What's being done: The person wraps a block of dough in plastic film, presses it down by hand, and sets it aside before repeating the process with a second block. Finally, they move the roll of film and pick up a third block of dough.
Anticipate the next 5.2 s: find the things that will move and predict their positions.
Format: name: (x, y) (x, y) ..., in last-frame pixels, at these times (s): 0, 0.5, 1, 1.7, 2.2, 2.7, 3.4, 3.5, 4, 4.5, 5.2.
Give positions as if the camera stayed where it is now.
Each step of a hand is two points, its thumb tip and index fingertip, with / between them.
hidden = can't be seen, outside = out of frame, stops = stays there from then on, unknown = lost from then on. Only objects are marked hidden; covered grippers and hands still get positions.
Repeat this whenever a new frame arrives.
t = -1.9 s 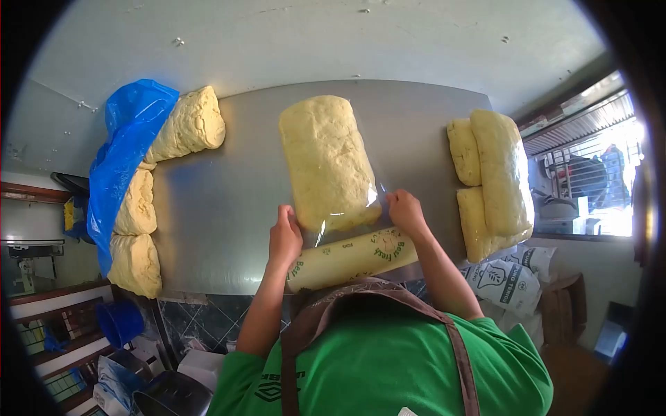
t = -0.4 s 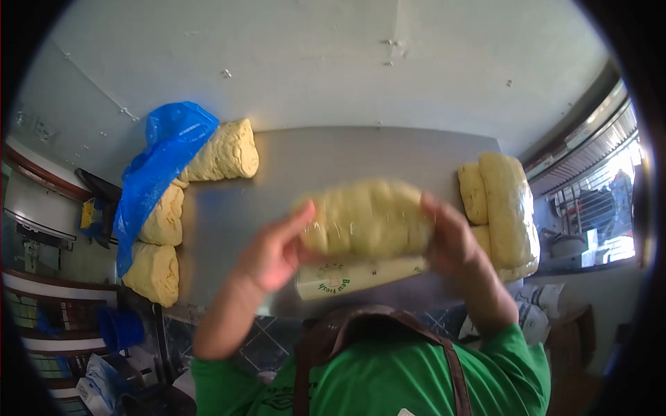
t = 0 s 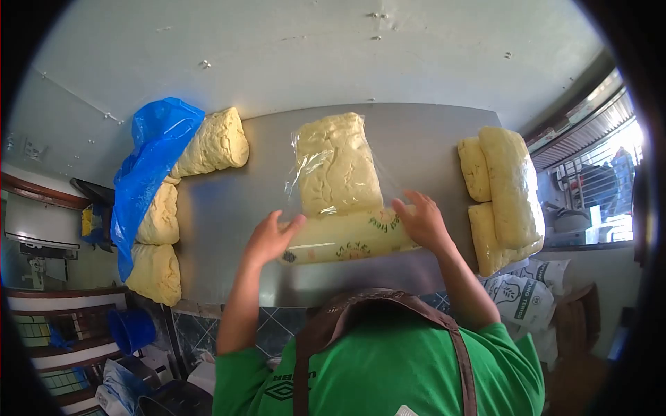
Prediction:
roll of plastic film: (349, 236) (356, 267) stops
left hand: (303, 222)/(278, 210) (289, 257)/(269, 245) (296, 244)/(295, 239) (317, 243)/(300, 223) (301, 228)/(303, 229) (301, 225)/(303, 220) (281, 141)/(281, 147) (274, 141)/(276, 149) (293, 135)/(292, 147) (279, 155)/(278, 161) (299, 189)/(303, 197)
right hand: (396, 205)/(411, 188) (425, 228)/(429, 248) (411, 224)/(405, 227) (389, 222)/(391, 207) (389, 214)/(389, 216) (398, 203)/(394, 203) (379, 133)/(383, 131) (378, 130)/(375, 120) (381, 118)/(375, 141) (379, 123)/(381, 139) (393, 168)/(393, 184)

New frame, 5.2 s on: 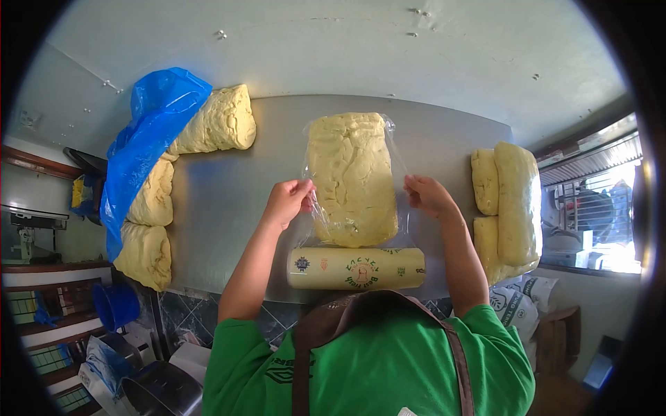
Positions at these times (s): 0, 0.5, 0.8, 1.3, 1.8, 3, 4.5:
film-wrapped dough block: (352, 179) (352, 179) (352, 179) (352, 179) (352, 179) (352, 162) (357, 172)
left hand: (311, 181)/(313, 190) (299, 175)/(305, 189) (298, 176)/(304, 189) (300, 186)/(298, 192) (304, 126)/(305, 135) (327, 114)/(313, 106) (364, 233)/(367, 181)
right hand: (410, 171)/(406, 187) (410, 177)/(403, 195) (418, 180)/(410, 193) (405, 190)/(406, 193) (396, 121)/(395, 127) (363, 111)/(380, 102) (351, 261)/(370, 242)

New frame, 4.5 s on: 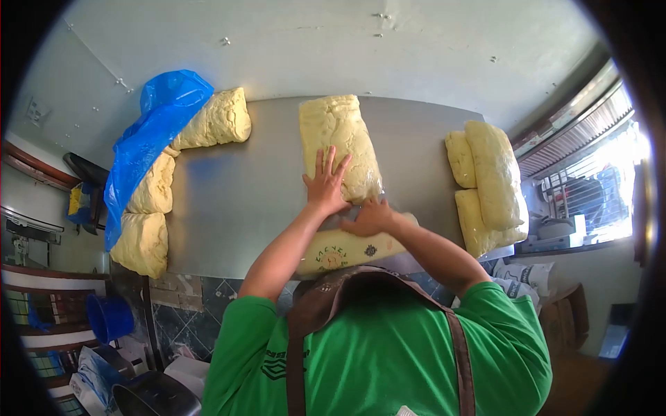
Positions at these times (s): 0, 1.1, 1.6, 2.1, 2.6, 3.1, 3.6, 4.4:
film-wrapped dough block: (339, 148) (339, 148) (343, 141) (342, 146) (338, 147) (339, 151) (350, 181) (345, 166)
roll of plastic film: (356, 246) (463, 196) (419, 86) stops
left hand: (351, 206)/(349, 156) (337, 209)/(346, 163) (344, 207)/(347, 162) (337, 182)/(333, 161) (312, 186)/(308, 174) (305, 106)/(301, 107) (310, 169)/(328, 167) (319, 204)/(319, 180)
right hand: (340, 227)/(357, 215) (450, 220)/(457, 202) (406, 103)/(436, 91) (388, 174)/(392, 180) (360, 214)/(359, 205) (348, 101)/(352, 97) (377, 164)/(367, 167) (391, 207)/(391, 202)

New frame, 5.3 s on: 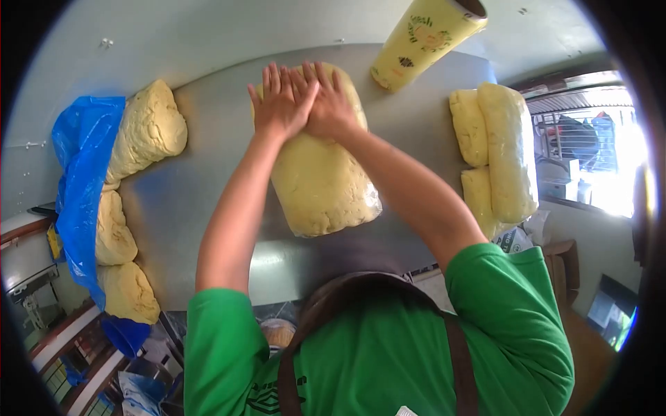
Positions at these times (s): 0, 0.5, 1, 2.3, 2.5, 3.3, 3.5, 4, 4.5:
film-wrapped dough block: (317, 152) (325, 154) (328, 176) (330, 174) (333, 166) (329, 158) (337, 190) (331, 239) (176, 262)
left hand: (323, 93)/(287, 70) (348, 140)/(309, 106) (362, 245)/(324, 208) (352, 161)/(310, 127) (353, 194)/(318, 159) (312, 243)/(296, 223) (282, 248)/(254, 238) (284, 242)/(275, 248) (174, 311)/(184, 313)
right hand: (296, 109)/(294, 71) (323, 147)/(322, 110) (339, 244)/(330, 212) (330, 168)/(331, 130) (337, 195)/(340, 160) (313, 76)/(331, 65) (372, 120)/(394, 115) (390, 246)/(387, 224) (184, 261)/(173, 250)

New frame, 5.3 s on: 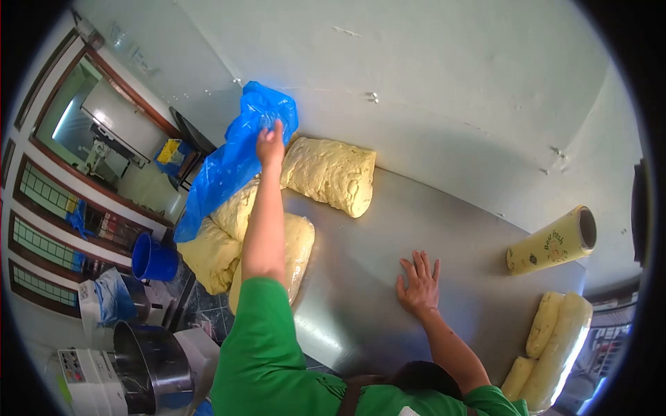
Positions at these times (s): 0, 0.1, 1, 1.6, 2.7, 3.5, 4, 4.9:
unwrapped dough block: (328, 174) (332, 174) (354, 196) (415, 277) (417, 343) (437, 329) (441, 328) (437, 318)
left hand: (279, 122)/(271, 127) (308, 153)/(288, 147) (365, 222)/(357, 213) (395, 302)/(380, 281) (396, 341)/(387, 322) (433, 316)/(420, 286) (451, 332)/(459, 302) (463, 271)/(454, 256)
right hand: (402, 278)/(406, 261) (402, 277)/(407, 261) (401, 272)/(410, 255) (432, 311)/(419, 308) (442, 377)/(479, 351) (446, 322)/(463, 299) (414, 312)/(431, 282) (466, 280)/(478, 280)

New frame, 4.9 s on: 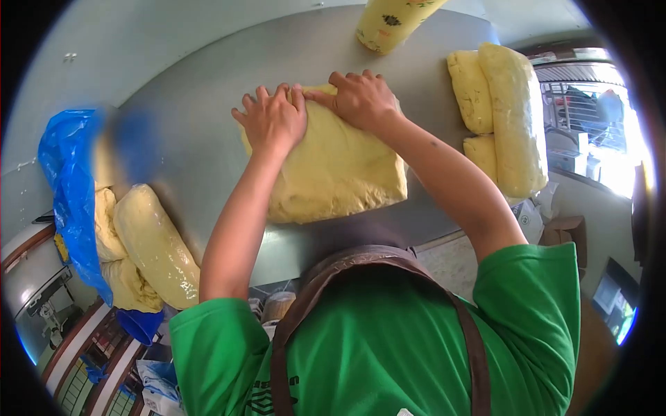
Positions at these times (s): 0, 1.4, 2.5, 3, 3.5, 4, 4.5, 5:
unwrapped dough block: (325, 156) (328, 163) (315, 126) (338, 194) (336, 178) (332, 158) (335, 182) (332, 170)
left hand: (299, 91)/(281, 83) (294, 172)/(249, 157) (292, 72)/(283, 92) (269, 189)/(253, 166) (335, 200)/(297, 170) (350, 145)/(318, 104) (348, 169)/(331, 162) (312, 192)/(265, 147)
right hand: (310, 98)/(336, 85) (324, 181)/(318, 142) (302, 93)/(328, 87) (370, 162)/(393, 106) (341, 202)/(358, 150) (321, 156)/(336, 99) (342, 181)/(357, 173) (368, 193)/(385, 143)

